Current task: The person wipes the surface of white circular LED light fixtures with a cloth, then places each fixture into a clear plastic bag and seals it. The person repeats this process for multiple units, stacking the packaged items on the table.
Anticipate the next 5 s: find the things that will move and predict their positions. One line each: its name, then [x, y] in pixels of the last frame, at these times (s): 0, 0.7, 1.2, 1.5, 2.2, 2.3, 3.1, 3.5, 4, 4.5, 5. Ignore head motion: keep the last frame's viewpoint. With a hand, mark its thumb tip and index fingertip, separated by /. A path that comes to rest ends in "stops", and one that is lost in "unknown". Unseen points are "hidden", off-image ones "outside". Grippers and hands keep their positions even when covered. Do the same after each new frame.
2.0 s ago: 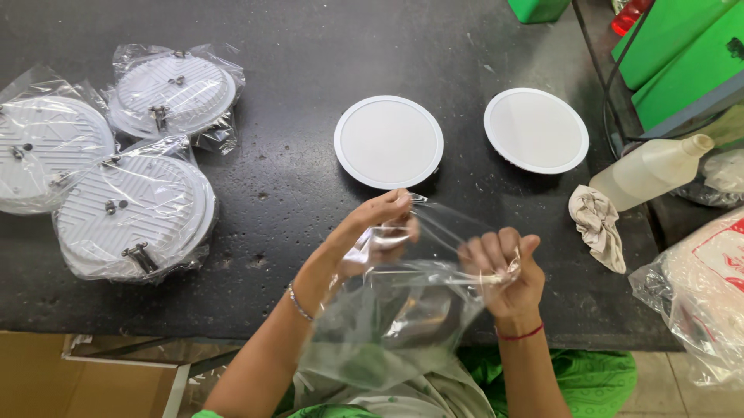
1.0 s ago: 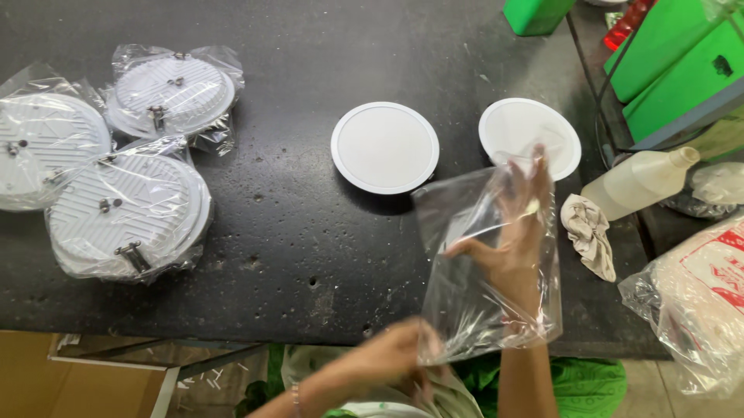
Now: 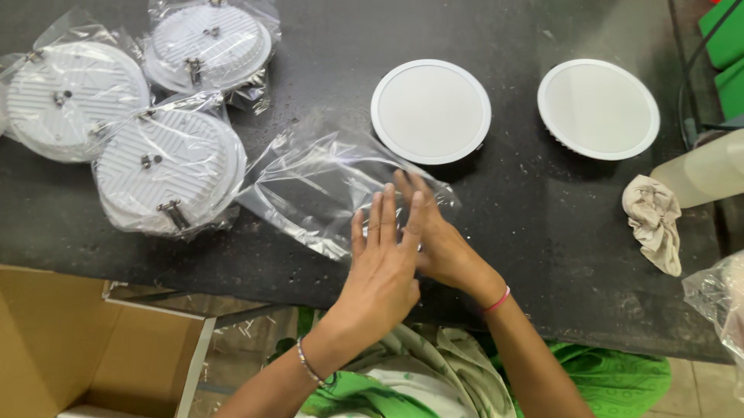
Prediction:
clear plastic bag: [339, 192] [323, 200] [337, 210] [347, 176] [384, 185] [388, 183] [401, 189] [413, 193] [431, 199] [423, 224] [430, 197]
white round LED light fixture: [431, 113] [438, 105] [505, 244] [456, 266] [434, 243] [431, 235] [399, 182] [406, 178] [415, 184] [412, 204] [423, 198]
left hand: [410, 278]/[412, 193] [393, 203]/[388, 178] [428, 189]/[422, 179] [448, 207]/[446, 188] [477, 244]/[477, 215] [481, 245]/[482, 217] [461, 276]/[466, 235] [339, 204]/[385, 168] [399, 240]/[423, 234] [384, 311]/[417, 242] [420, 230]/[437, 216]
right hand: [395, 250]/[400, 175] [466, 142]/[448, 114] [587, 224]/[568, 221] [527, 240]/[507, 236] [498, 255]/[485, 240] [491, 262]/[477, 244] [442, 223]/[439, 205] [450, 212]/[450, 188] [529, 264]/[553, 231] [558, 261]/[557, 245] [572, 251]/[566, 240]

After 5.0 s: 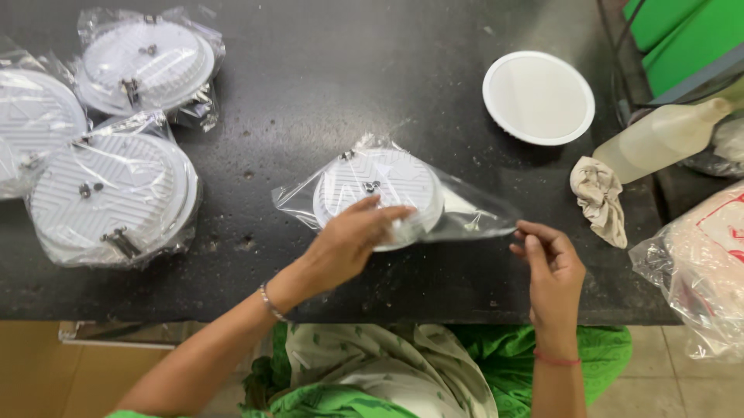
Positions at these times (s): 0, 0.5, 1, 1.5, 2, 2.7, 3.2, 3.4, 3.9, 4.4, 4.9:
clear plastic bag: [389, 197] [374, 130] [388, 138] [400, 139] [395, 146] [391, 182] [369, 188] [373, 186] [368, 185] [376, 193] [375, 192]
white round LED light fixture: [378, 199] [370, 165] [380, 167] [388, 165] [393, 169] [385, 189] [365, 195] [367, 194] [364, 193] [372, 199] [371, 195]
left hand: [382, 231]/[397, 215] [318, 107]/[318, 105] [370, 138]/[331, 71] [404, 115]/[409, 115] [413, 142]/[410, 130] [373, 158]/[368, 148] [442, 241]/[386, 189] [397, 188]/[374, 190] [448, 244]/[378, 197] [372, 175]/[351, 171] [351, 195]/[374, 175]
right hand: [528, 235]/[522, 225] [442, 118]/[415, 115] [417, 139]/[402, 117] [429, 138]/[415, 119] [421, 146]/[406, 122] [386, 180]/[385, 159] [392, 188]/[381, 158] [386, 192]/[378, 156] [385, 171]/[381, 135] [372, 181]/[382, 158] [396, 165]/[381, 150]

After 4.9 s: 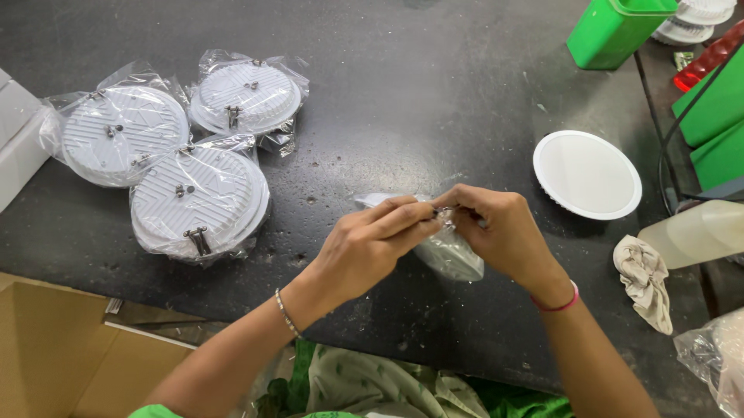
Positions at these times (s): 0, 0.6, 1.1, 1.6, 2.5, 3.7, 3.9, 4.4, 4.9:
clear plastic bag: [428, 236] [443, 217] [363, 164] [338, 159] stops
white round LED light fixture: [425, 238] [439, 224] [363, 165] [340, 161] stops
clear plastic bag: hidden hidden hidden hidden [696, 377] [442, 309] [437, 315] [442, 319] [429, 338]
left hand: [410, 235]/[437, 221] [422, 220]/[410, 176] [364, 222]/[352, 199] [518, 285]/[523, 260] outside/[726, 384] [471, 237]/[455, 178] [477, 265]/[476, 183] [442, 230]/[445, 225] [457, 227]/[457, 244]
right hand: [452, 215]/[441, 200] [462, 213]/[465, 174] [416, 182]/[404, 188] [584, 355]/[570, 348] outside [507, 233]/[508, 231] [493, 229]/[496, 226] [502, 242]/[494, 236] [502, 255]/[490, 257]

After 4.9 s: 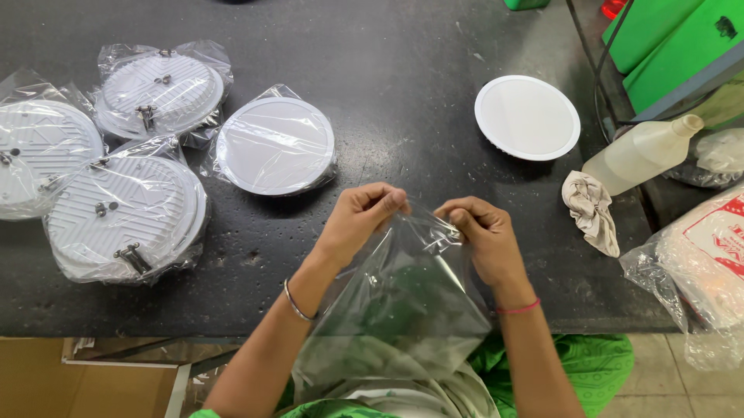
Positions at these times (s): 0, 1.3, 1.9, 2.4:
clear plastic bag: [395, 308] [501, 222] [425, 209] [406, 197]
left hand: [403, 194]/[408, 211] [431, 260]/[431, 255] [345, 167]/[341, 144] [482, 242]/[494, 182]
right hand: [453, 213]/[443, 218] [462, 208]/[531, 134] [459, 252]/[505, 188] [453, 244]/[495, 189]

